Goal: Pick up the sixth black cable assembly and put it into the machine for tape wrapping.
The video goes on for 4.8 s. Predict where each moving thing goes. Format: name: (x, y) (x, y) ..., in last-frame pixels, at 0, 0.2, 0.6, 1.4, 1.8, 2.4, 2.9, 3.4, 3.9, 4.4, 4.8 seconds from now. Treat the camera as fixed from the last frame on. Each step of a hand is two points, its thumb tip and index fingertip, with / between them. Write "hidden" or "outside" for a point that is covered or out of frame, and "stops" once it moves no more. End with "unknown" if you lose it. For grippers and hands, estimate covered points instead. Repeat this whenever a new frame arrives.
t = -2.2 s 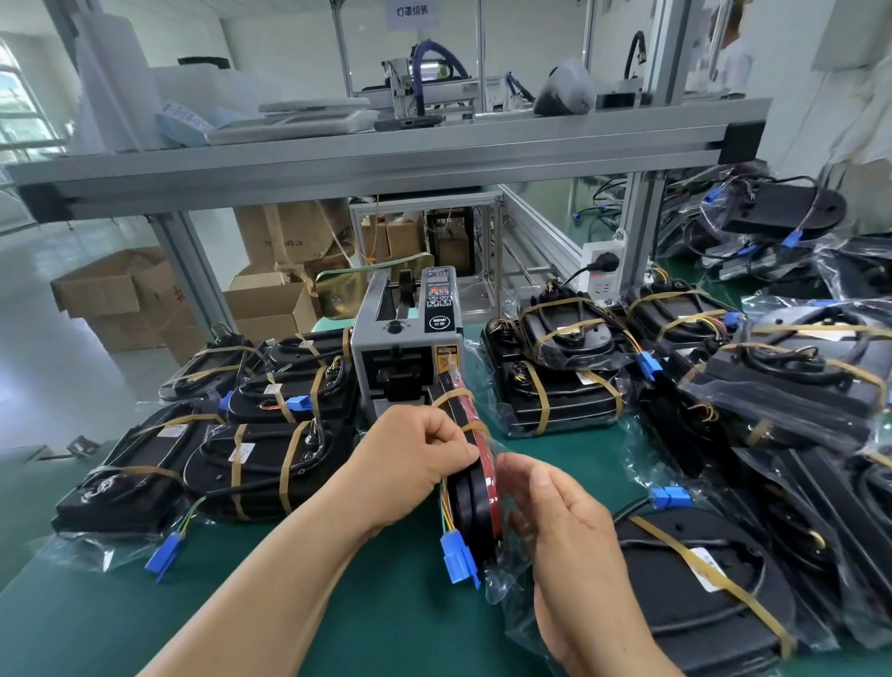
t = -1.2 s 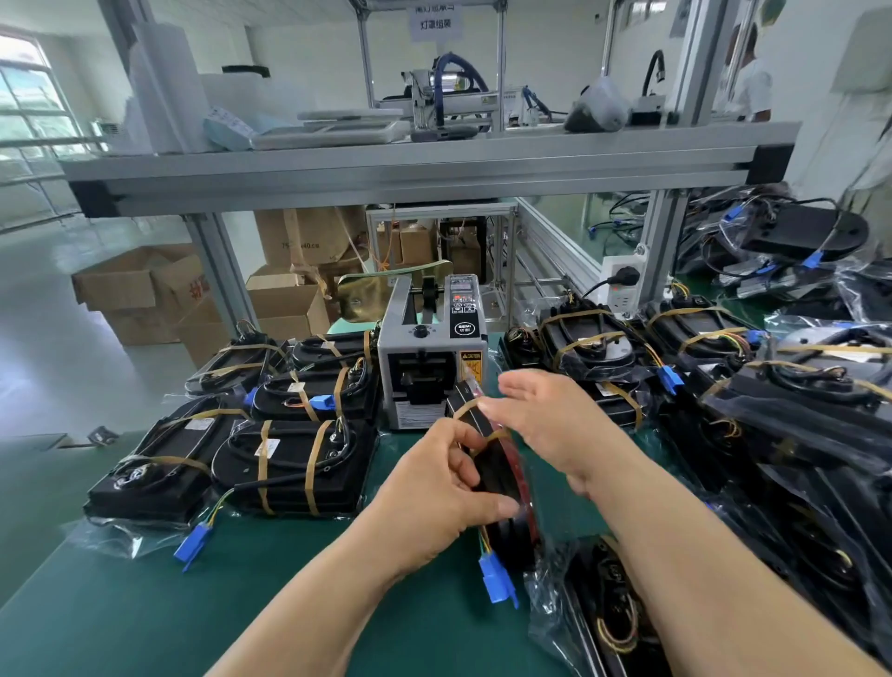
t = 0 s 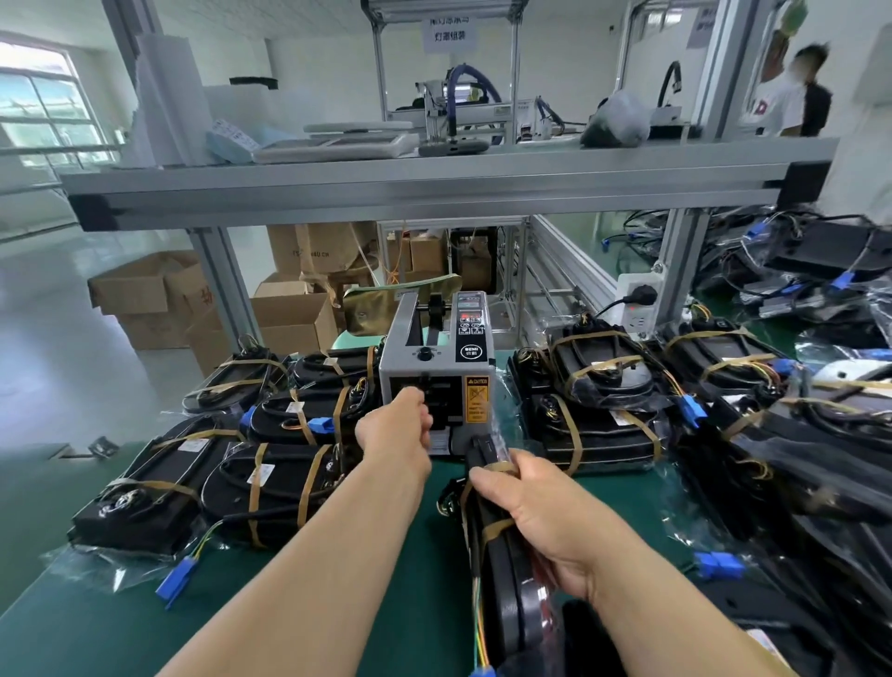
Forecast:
black cable assembly with tan bands and blue connector: (511, 558) (510, 555) (512, 570) (512, 571) (511, 570) (508, 560) (543, 604) (502, 487) (507, 488) (490, 505) (490, 501)
left hand: (422, 397)/(415, 399) (440, 405)/(434, 412) (482, 437)/(471, 447) (486, 436)/(472, 438) (490, 424)/(479, 440) (473, 439)/(478, 439) (463, 452)/(481, 457) (423, 400)/(428, 410) (422, 394)/(418, 401) (485, 429)/(484, 434) (492, 434)/(482, 444)
right hand: (464, 475)/(470, 480) (463, 468)/(468, 473) (466, 473)/(472, 480) (462, 470)/(469, 477) (462, 471)/(468, 476) (442, 494)/(459, 485) (467, 509)/(477, 503) (489, 470)/(522, 399) (493, 500)/(510, 429) (484, 510)/(497, 430) (481, 516)/(491, 438)

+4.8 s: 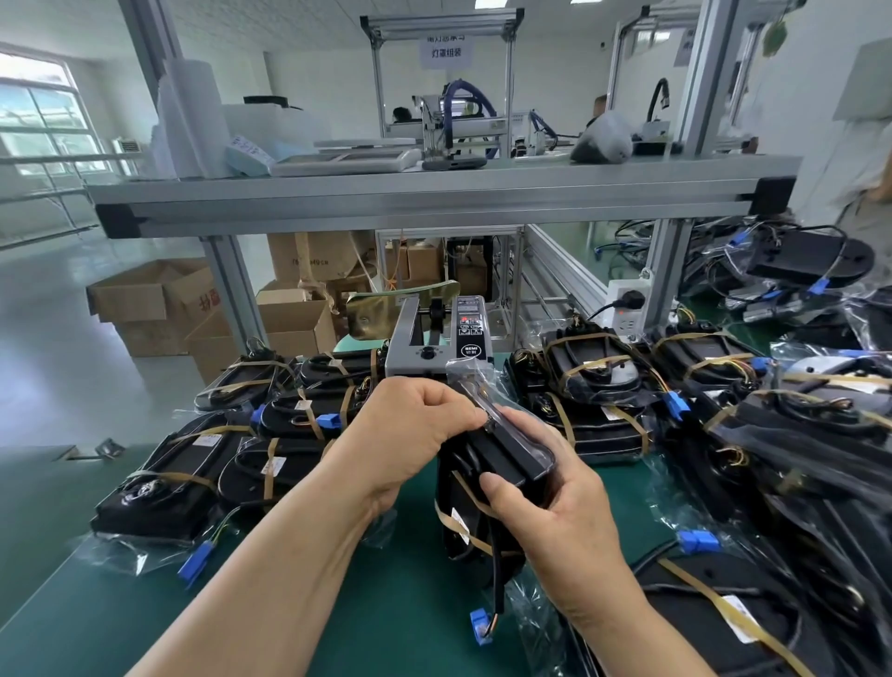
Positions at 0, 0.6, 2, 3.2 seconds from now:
black cable assembly with tan bands and blue connector: (491, 477) (488, 476) (481, 473) (499, 511)
left hand: (493, 417)/(483, 428) (480, 416)/(470, 430) (478, 418)/(450, 412) (532, 538)/(468, 496)
right hand: (483, 491)/(491, 422) (474, 491)/(481, 419) (468, 504)/(473, 419) (532, 421)/(482, 417)

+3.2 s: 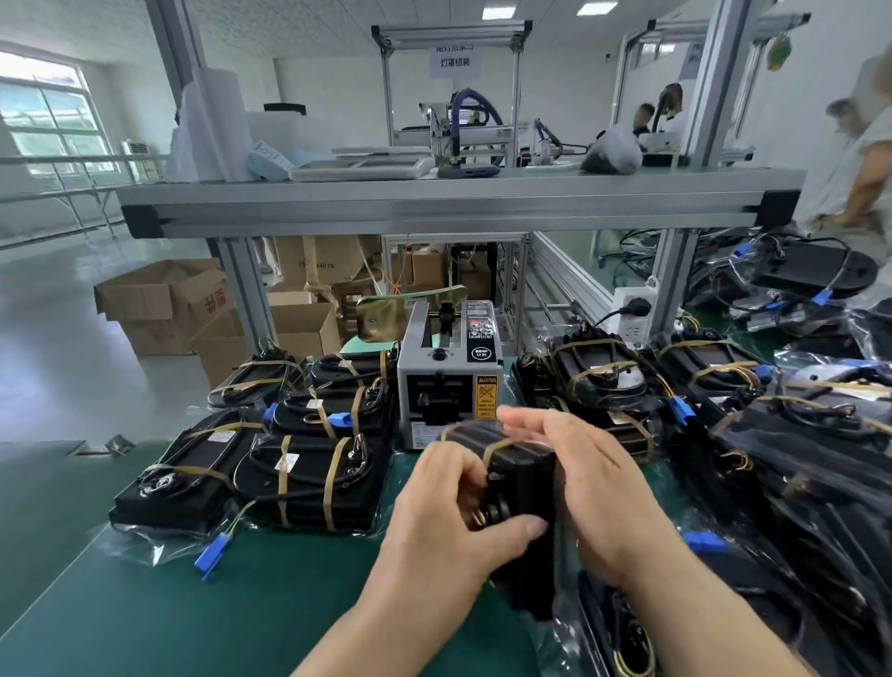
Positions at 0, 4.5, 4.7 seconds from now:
black cable assembly with tan bands and blue connector: (513, 505) hidden (504, 529)

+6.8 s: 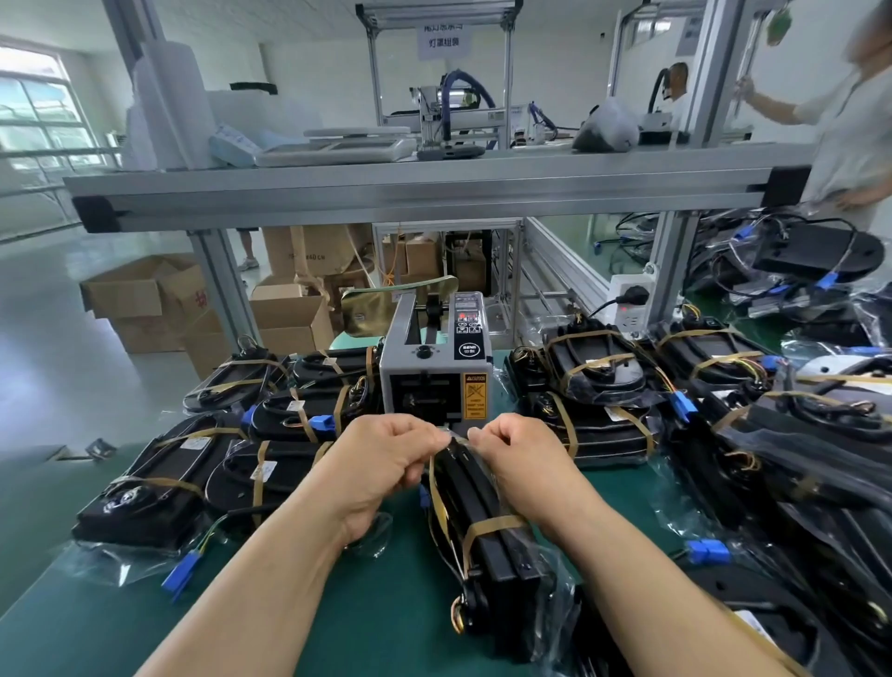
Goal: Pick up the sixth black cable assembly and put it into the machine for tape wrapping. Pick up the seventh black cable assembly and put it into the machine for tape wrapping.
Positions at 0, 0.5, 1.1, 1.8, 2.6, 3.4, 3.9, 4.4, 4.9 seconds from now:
black cable assembly with tan bands and blue connector: (482, 542) (485, 545) (485, 544) (484, 545) (507, 546) (298, 444) (309, 326) (335, 335) (328, 333)
left hand: (452, 433)/(454, 449) (464, 442)/(461, 460) (467, 438)/(459, 458) (478, 450)/(450, 440) (459, 460)/(477, 438) (233, 427)/(257, 433) (293, 328)/(290, 350) (321, 333)/(295, 370) (314, 338)/(324, 352)
right hand: (469, 423)/(472, 450) (468, 427)/(472, 452) (466, 425)/(471, 450) (469, 425)/(473, 450) (474, 436)/(498, 445) (403, 364)/(335, 401) (312, 351)/(354, 306) (339, 358)/(374, 325) (322, 368)/(346, 336)

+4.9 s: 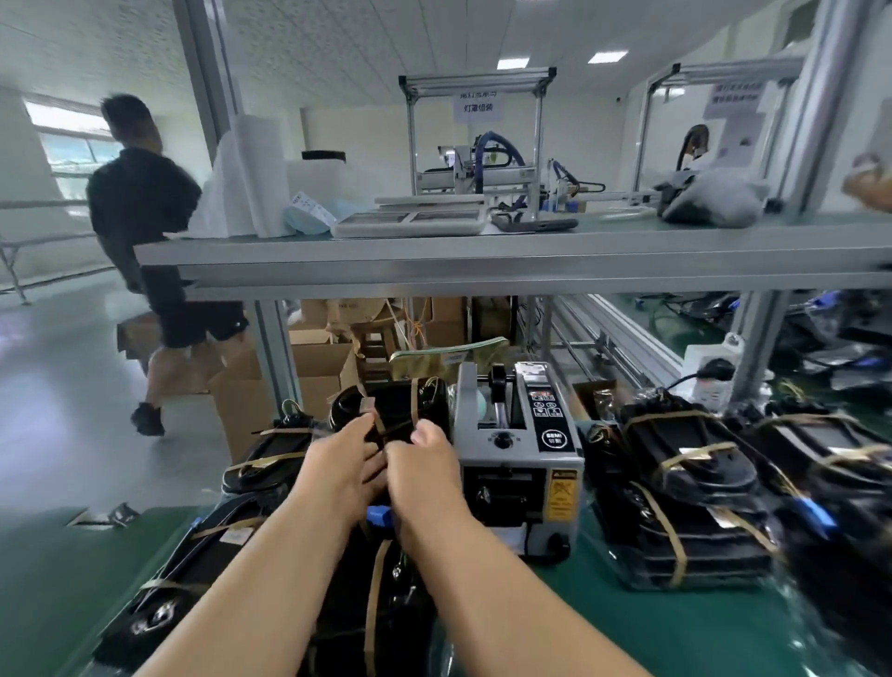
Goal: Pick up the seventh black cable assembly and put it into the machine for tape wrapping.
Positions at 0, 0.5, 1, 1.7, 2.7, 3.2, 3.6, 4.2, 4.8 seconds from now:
left hand: (377, 417)/(384, 431) outside outside outside (710, 669)/(684, 673) (479, 510)/(496, 521) (503, 485)/(503, 499) (574, 523)/(560, 545) (680, 614)/(656, 626)
right hand: (391, 458)/(411, 416) outside outside outside outside outside/(728, 616) outside/(696, 637) outside/(692, 644) outside/(678, 639)

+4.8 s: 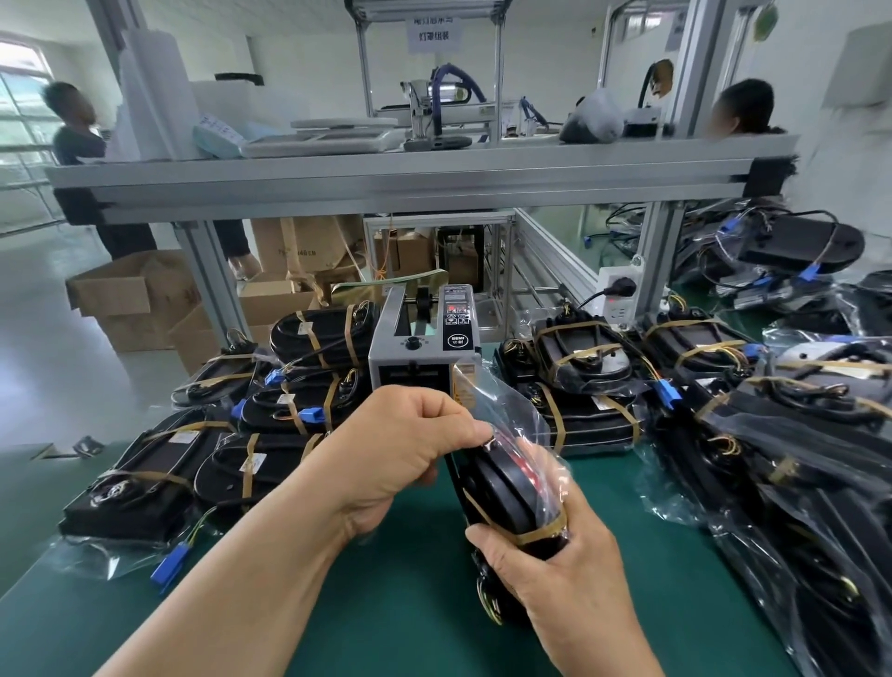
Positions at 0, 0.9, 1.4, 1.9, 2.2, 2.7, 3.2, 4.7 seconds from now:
left hand: (496, 431)/(477, 440) (467, 424)/(473, 428) (494, 451)/(481, 425) (488, 469)/(495, 452) (492, 509)/(499, 433) (531, 519)/(534, 505) (511, 525)/(536, 515) (523, 494)/(525, 518)
right hand: (463, 555)/(498, 452) (465, 562)/(499, 450) (464, 556)/(500, 449) (481, 585)/(515, 462) (568, 544)/(532, 453) (580, 490)/(530, 481) (521, 544)/(532, 479) (568, 506)/(529, 487)

